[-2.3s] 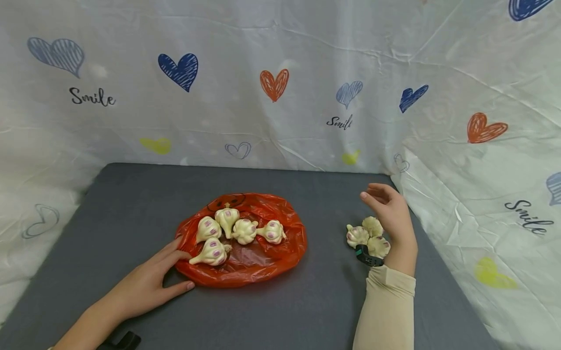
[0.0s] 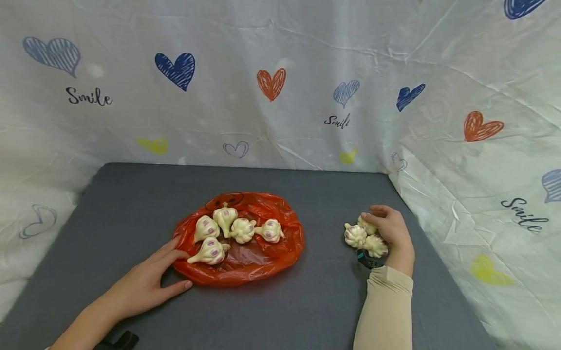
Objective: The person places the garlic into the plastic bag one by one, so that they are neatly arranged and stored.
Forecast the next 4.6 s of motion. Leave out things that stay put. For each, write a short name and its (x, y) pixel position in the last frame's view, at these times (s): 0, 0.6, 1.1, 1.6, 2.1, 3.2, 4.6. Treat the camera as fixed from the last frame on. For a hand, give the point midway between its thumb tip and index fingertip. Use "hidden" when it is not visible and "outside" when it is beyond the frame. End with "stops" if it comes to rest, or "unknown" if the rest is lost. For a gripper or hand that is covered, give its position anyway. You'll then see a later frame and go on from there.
white garlic bulb with purple streaks: (367, 225) (368, 222) (368, 217) (364, 209) (362, 205) (353, 202) (334, 197)
right hand: (365, 210) (367, 207) (367, 202) (362, 193) (360, 190) (349, 186) (328, 184)

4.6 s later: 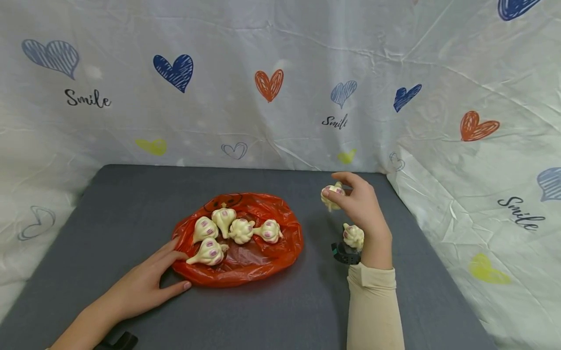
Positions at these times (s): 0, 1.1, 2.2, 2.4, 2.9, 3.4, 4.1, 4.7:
white garlic bulb with purple streaks: (332, 196) (315, 197) (297, 200) (293, 201) (280, 204) (270, 209) (254, 220) (237, 233)
right hand: (326, 184) (304, 186) (285, 192) (280, 193) (266, 199) (256, 205) (240, 216) (222, 233)

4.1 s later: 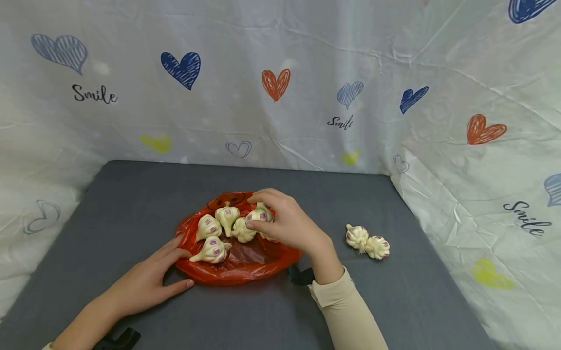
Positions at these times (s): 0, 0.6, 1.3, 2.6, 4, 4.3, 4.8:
white garlic bulb with purple streaks: (259, 219) (241, 232) (232, 245) (231, 250) (240, 248) stops
right hand: (245, 214) (226, 231) (216, 244) (211, 254) (224, 235) (236, 225) (255, 209)

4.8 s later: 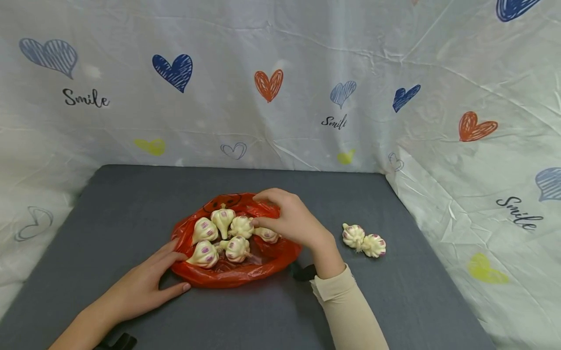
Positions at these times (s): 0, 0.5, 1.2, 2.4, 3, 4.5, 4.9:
right hand: (250, 211) (283, 193) (318, 186) (343, 208) (341, 221) (334, 222) (333, 221)

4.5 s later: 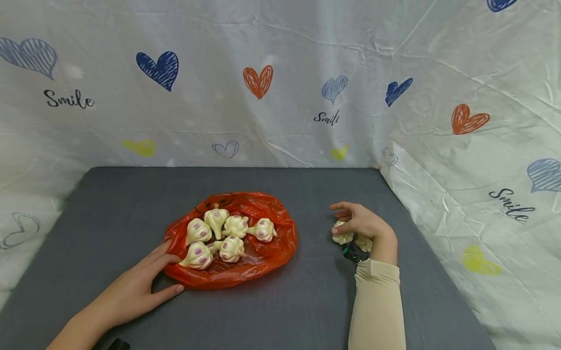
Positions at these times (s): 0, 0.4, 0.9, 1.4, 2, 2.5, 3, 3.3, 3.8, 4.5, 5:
white garlic bulb with purple streaks: (342, 232) (340, 231) (338, 229) (335, 224) (330, 220) (327, 215) (323, 212) (318, 212) (309, 212) (296, 211) (287, 212)
right hand: (329, 219) (327, 218) (326, 215) (323, 211) (317, 207) (313, 202) (309, 201) (303, 201) (292, 203) (281, 204) (271, 207)

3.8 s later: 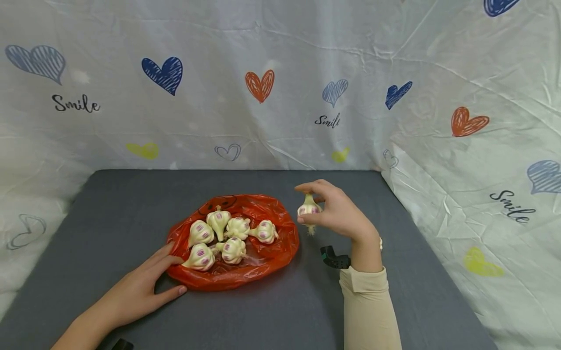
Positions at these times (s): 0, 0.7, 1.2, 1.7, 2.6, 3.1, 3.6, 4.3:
white garlic bulb with purple streaks: (309, 213) (297, 211) (288, 213) (275, 217) (258, 230) (247, 243) (239, 251) (238, 249)
right hand: (294, 205) (282, 206) (272, 209) (258, 215) (241, 229) (231, 243) (223, 254) (221, 251)

